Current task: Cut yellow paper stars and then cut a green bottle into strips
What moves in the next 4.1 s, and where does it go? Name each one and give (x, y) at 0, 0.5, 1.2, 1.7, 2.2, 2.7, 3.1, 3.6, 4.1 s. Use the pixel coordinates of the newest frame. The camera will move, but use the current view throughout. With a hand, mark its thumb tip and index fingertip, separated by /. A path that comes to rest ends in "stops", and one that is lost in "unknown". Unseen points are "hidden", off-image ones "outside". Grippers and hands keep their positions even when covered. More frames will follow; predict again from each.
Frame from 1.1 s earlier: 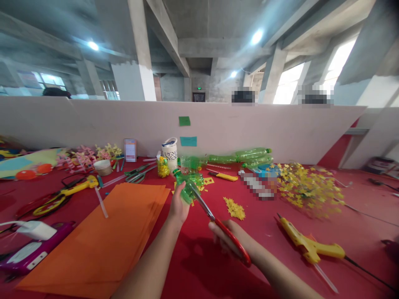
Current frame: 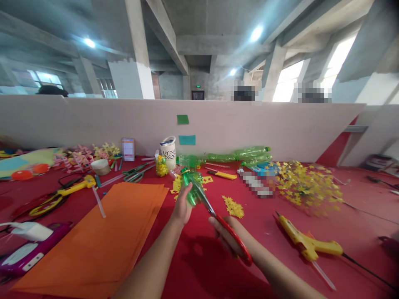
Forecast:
cut green plastic bottle top: (190, 186) (194, 187) (194, 187) (196, 189) (197, 191) (198, 192) (198, 193) (186, 187) (181, 187)
left hand: (192, 184)/(193, 182) (195, 185)/(195, 182) (197, 187)/(196, 182) (200, 188)/(198, 181) (199, 189)/(197, 181) (202, 190)/(199, 182) (202, 190)/(201, 183) (184, 180)/(188, 179) (180, 182)/(180, 181)
right hand: (209, 217)/(218, 238) (210, 215)/(216, 237) (209, 213)/(218, 236) (211, 213)/(221, 235) (211, 212)/(219, 234) (212, 211)/(219, 234) (210, 214)/(219, 234) (205, 225)/(223, 234) (210, 220)/(225, 226)

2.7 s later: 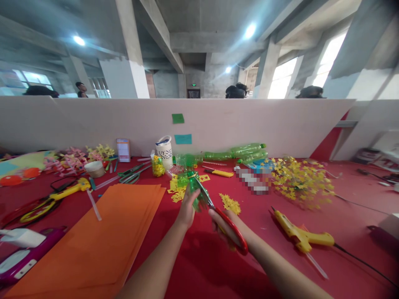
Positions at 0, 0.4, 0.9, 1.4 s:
red-handled scissors: (219, 213) (217, 213) (215, 220) (219, 212)
cut green plastic bottle top: (195, 191) (194, 191) (182, 186) (178, 186)
left hand: (198, 188)/(195, 180) (198, 188)/(197, 182) (180, 179)/(184, 178) (176, 181)/(177, 181)
right hand: (209, 209)/(215, 231) (206, 212)/(216, 231) (202, 223)/(220, 231) (206, 218)/(222, 223)

